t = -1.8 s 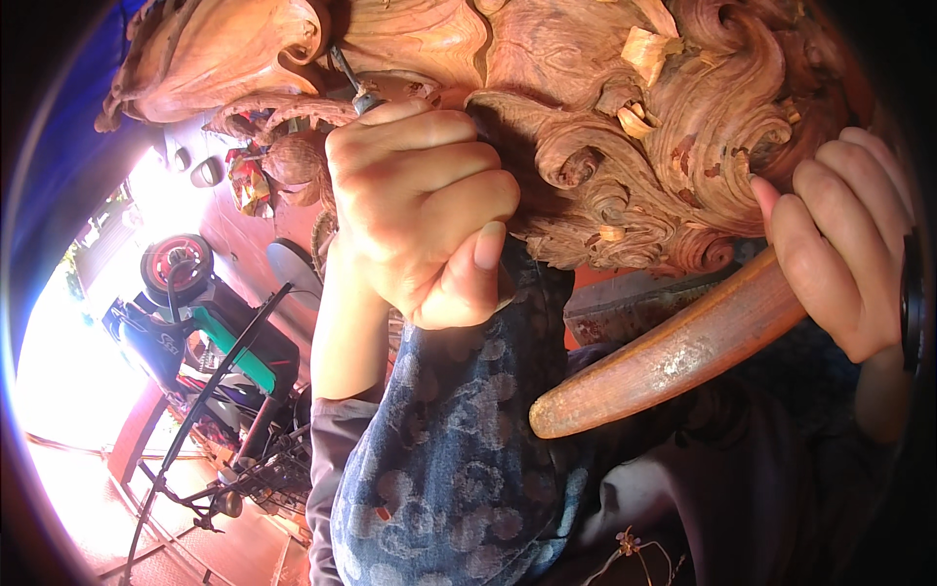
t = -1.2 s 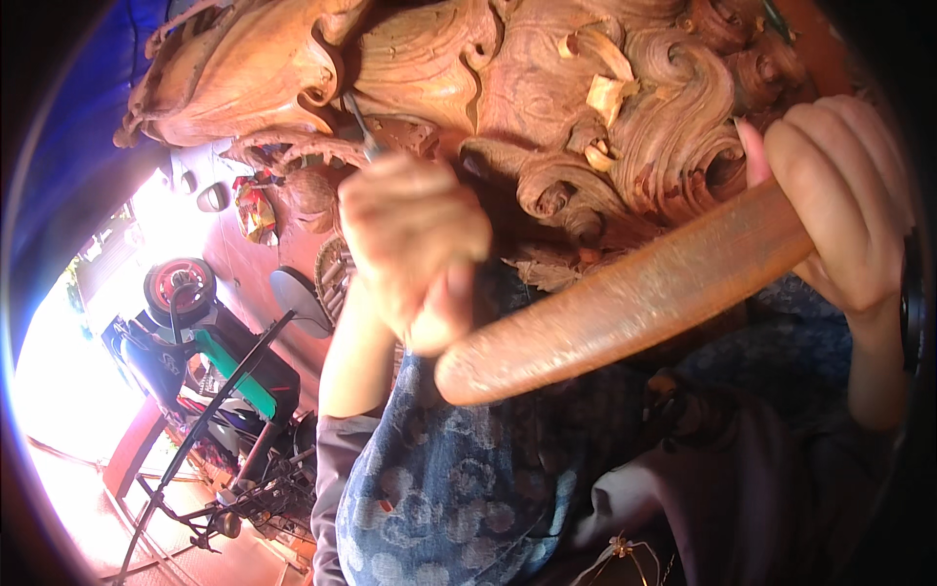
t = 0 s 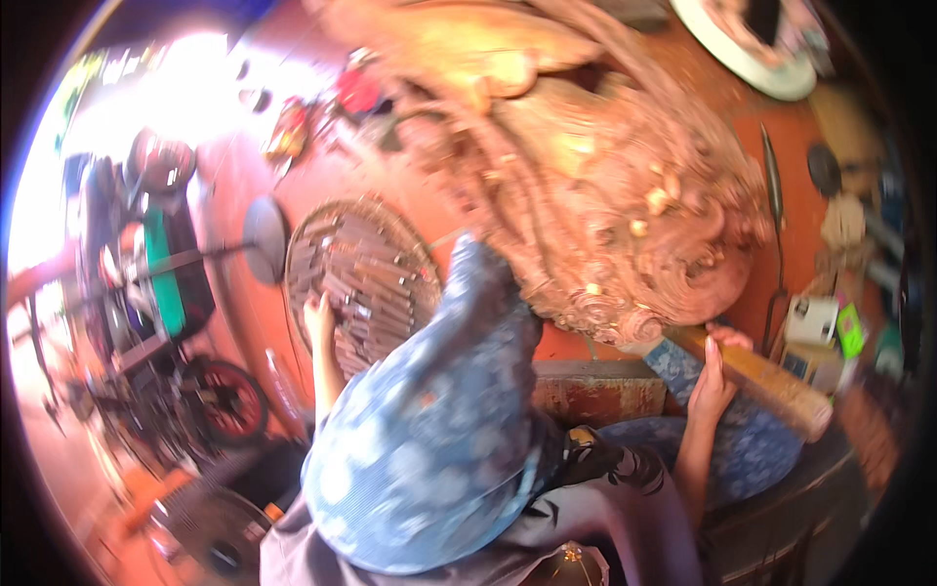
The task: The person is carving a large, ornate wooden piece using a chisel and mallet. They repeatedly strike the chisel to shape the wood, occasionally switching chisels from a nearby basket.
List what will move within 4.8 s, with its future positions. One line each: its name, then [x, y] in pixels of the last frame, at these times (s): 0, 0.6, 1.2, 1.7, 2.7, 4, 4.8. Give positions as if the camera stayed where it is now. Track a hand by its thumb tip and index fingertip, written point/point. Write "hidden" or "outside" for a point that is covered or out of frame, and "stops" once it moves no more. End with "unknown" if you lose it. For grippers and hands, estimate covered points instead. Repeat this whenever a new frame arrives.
long wooden mallet: [744, 372] [803, 378] [767, 366] [740, 402] [737, 402] [798, 337] [800, 333]
flat wooden-handled chisel: hidden hidden [350, 261] [373, 254] [567, 209] [654, 202] [629, 176]
left hand: [323, 288]/[321, 295] [353, 269]/[344, 277] [358, 254]/[350, 262] [305, 218]/[304, 226] [605, 254]/[569, 244] [752, 264]/[695, 272] [718, 199]/[676, 235]
right hand: [709, 344]/[727, 341] [739, 334]/[747, 332] [725, 341]/[741, 330] [689, 366]/[715, 356] [681, 361]/[700, 353] [805, 227]/[827, 236] [785, 212]/[808, 223]

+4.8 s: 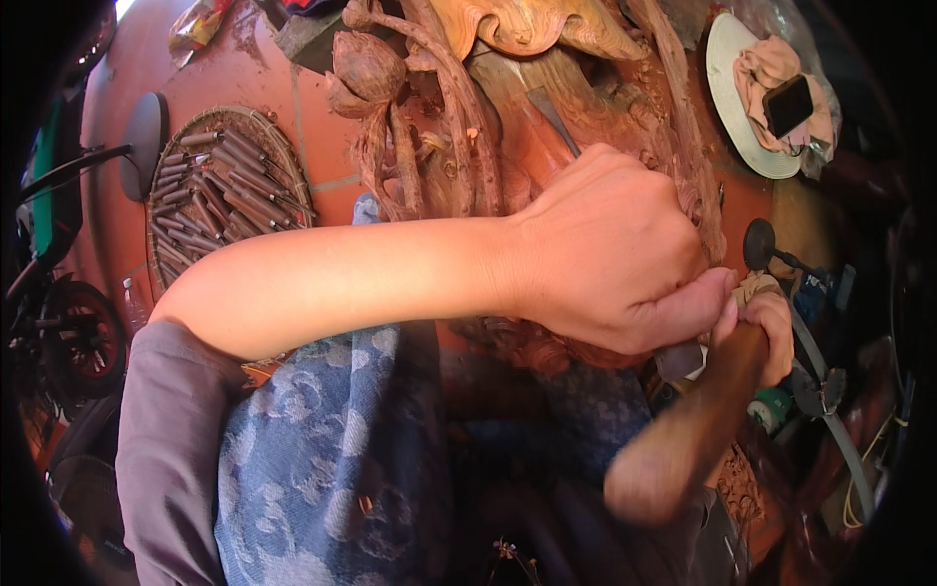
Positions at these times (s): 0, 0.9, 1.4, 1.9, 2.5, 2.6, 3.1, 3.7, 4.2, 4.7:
long wooden mallet: [710, 403] [710, 353] [717, 350] [742, 340] [748, 404] [732, 326] [716, 341] [683, 398] [646, 393] [668, 381]
flat wooden-handled chisel: [612, 208] [612, 227] [610, 210] [606, 204] [600, 194] [587, 198] [571, 201] [569, 267] [564, 224] [593, 200]
left hand: [713, 290]/[637, 293] [695, 274]/[623, 261] [694, 261]/[615, 246] [696, 250]/[624, 231] [698, 246]/[600, 222] [688, 250]/[595, 225] [649, 254]/[569, 221] [621, 351]/[581, 324] [610, 280]/[575, 270] [635, 224]/[572, 246]
right hand: [733, 289]/[753, 311] [740, 272]/[757, 291] [744, 267]/[761, 284] [748, 267]/[763, 280] [751, 281]/[771, 302] [750, 269]/[769, 288] [762, 268]/[772, 290] [723, 305]/[742, 326] [704, 303]/[723, 323] [723, 285]/[748, 306]

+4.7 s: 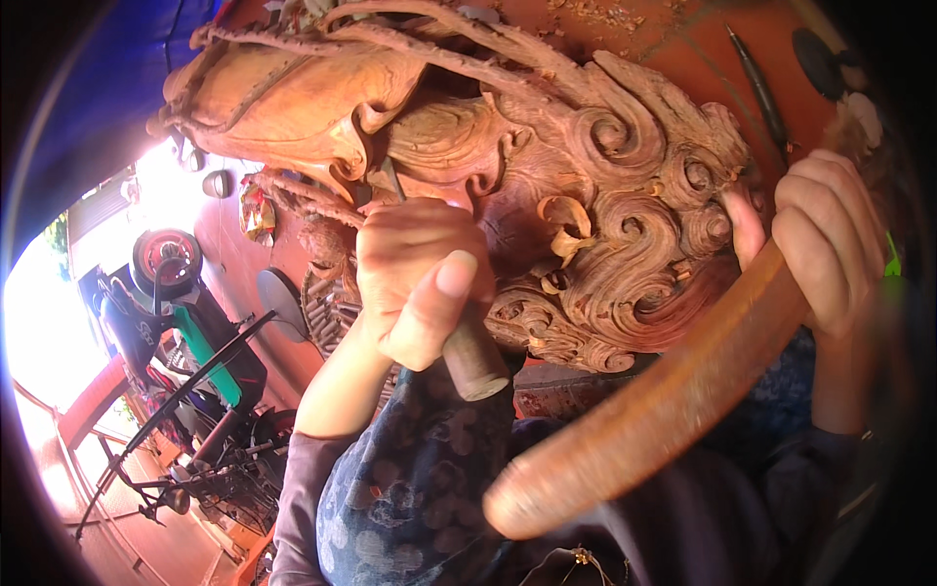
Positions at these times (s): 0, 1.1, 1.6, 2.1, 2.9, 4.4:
long wooden mallet: [695, 366] [659, 302] [647, 421] [612, 463] [626, 440] [763, 353]
flat wooden-handled chisel: [430, 271] [423, 267] [439, 313] [424, 301] [430, 395] hidden
left hand: [470, 264]/[469, 299] [484, 281]/[457, 300] [504, 357]/[481, 339] [474, 328]/[451, 308] [488, 419]/[443, 397] [354, 287]/[344, 295]
right hand: [745, 186]/[781, 202] [740, 190]/[773, 199] [712, 285]/[741, 306] [651, 381]/[704, 364] [696, 329]/[721, 341] [695, 341]/[717, 318]

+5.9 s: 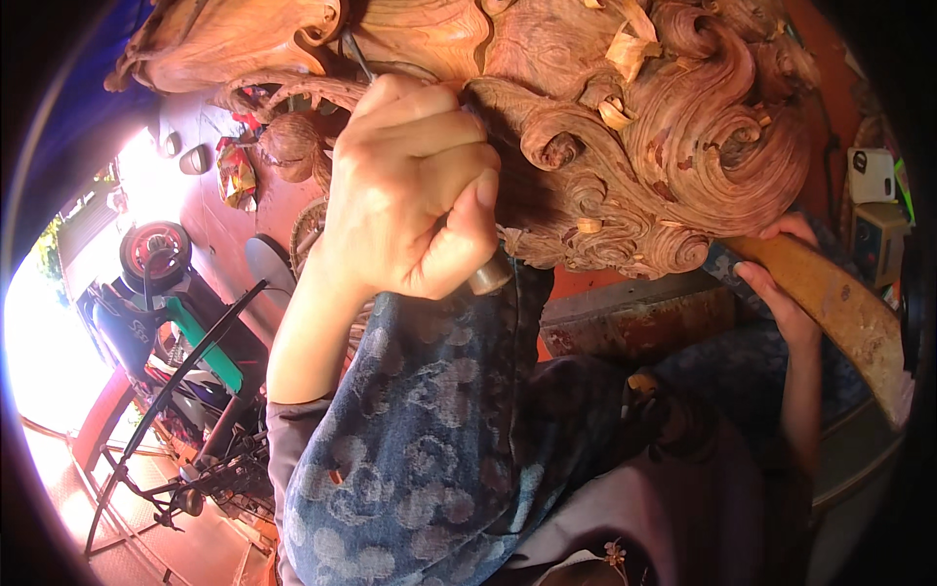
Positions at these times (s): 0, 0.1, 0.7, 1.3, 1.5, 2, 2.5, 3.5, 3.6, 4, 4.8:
long wooden mallet: [813, 286] [811, 286] [819, 338] [684, 364] [642, 334] [651, 334] [654, 312] [631, 306] [637, 310] [668, 358] [680, 345]
bent wooden-handled gouge: [420, 161] [421, 158] [416, 162] [414, 149] [401, 153] [366, 243] [404, 166] [343, 279] [361, 241] [409, 151] [402, 154]
left hand: [487, 205]/[470, 195] [487, 199]/[470, 186] [476, 197]/[464, 180] [471, 170]/[443, 168] [454, 176]/[427, 170] [412, 306]/[393, 271] [453, 200]/[436, 168] [357, 379]/[368, 310] [401, 310]/[390, 272] [475, 150]/[461, 159] [480, 190]/[437, 195]
right hand: [740, 270]/[764, 236] [739, 270]/[763, 236] [747, 274]/[777, 242] [745, 300]/[775, 276] [742, 241]/[783, 241] [764, 246]/[779, 222] [747, 256]/[751, 226] [751, 222]/[777, 204] [768, 242]/[775, 203] [728, 251]/[757, 245] [743, 255]/[754, 230]

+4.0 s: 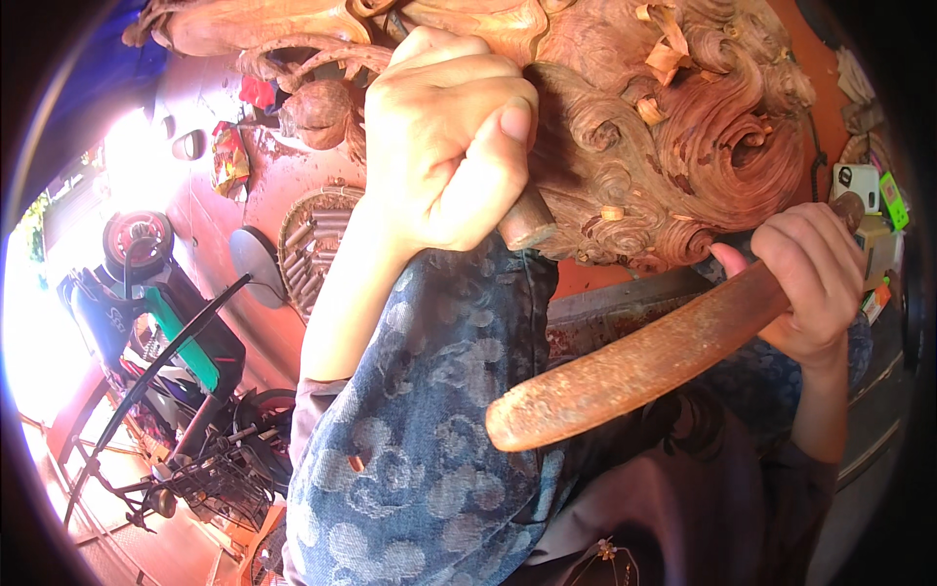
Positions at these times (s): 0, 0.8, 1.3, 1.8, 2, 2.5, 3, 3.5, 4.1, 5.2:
long wooden mallet: [685, 344] [697, 330] [725, 297] [760, 175] [745, 193] [784, 254] [775, 287] [793, 308] [831, 260] [813, 191]
bent wooden-handled gouge: [460, 126] [465, 122] [491, 91] [505, 77] [472, 87] [478, 90] [477, 153] [221, 217] hidden hidden
left hand: [530, 130]/[507, 142] [551, 158]/[485, 171] [565, 92]/[527, 119] [577, 83]/[546, 115] [535, 114]/[503, 162] [549, 109]/[510, 142] [575, 271]/[497, 261] [228, 218]/[229, 218] [375, 297]/[382, 309] [391, 308]/[387, 316]
right hand: [735, 245]/[763, 236] [747, 249]/[759, 225] [751, 222]/[778, 210] [820, 100]/[835, 86] [804, 104]/[822, 96] [789, 137]/[816, 135] [792, 138]/[824, 142] [796, 222]/[824, 217] [768, 245]/[787, 225] [759, 195]/[774, 167]

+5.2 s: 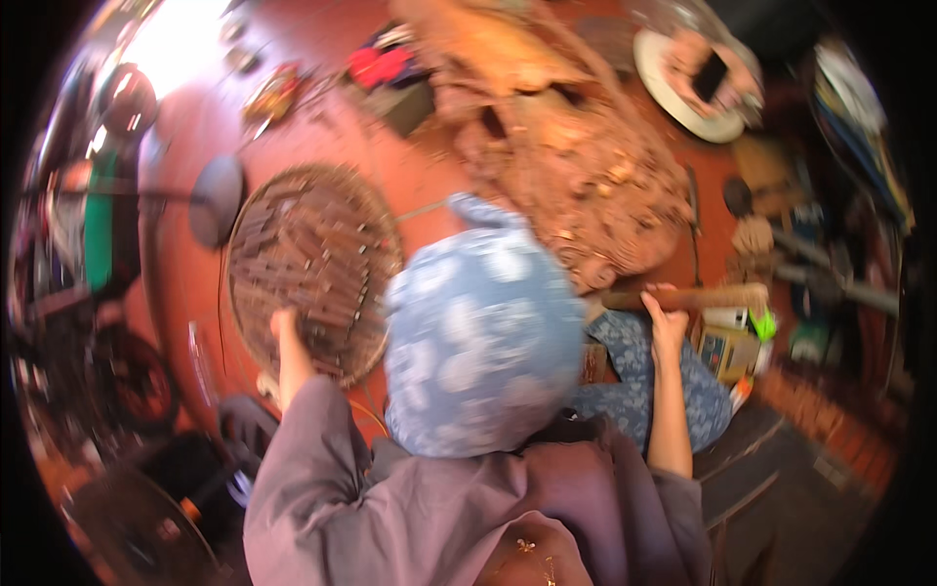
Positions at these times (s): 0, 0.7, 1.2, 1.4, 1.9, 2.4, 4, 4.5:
long wooden mallet: [685, 299] [653, 344] [558, 345] [534, 344] [570, 298] [663, 289] [657, 297] [642, 259]
wide wooden-handled chisel: [287, 322] [603, 207] [577, 159] [572, 155] [590, 157] [612, 157] [617, 141] [616, 135]
left hand: [298, 310]/[289, 316] [646, 292]/[641, 265] [599, 185]/[572, 187] [592, 175]/[567, 181] [623, 179]/[591, 188] [669, 174]/[631, 189] [662, 131]/[625, 161] [659, 124]/[623, 146]
right hand: [645, 297]/[660, 283] [557, 360]/[584, 322] [528, 365]/[556, 327] [525, 359]/[544, 327] [541, 332]/[565, 303] [586, 314]/[607, 311] [579, 313]/[600, 307] [584, 299]/[604, 293]

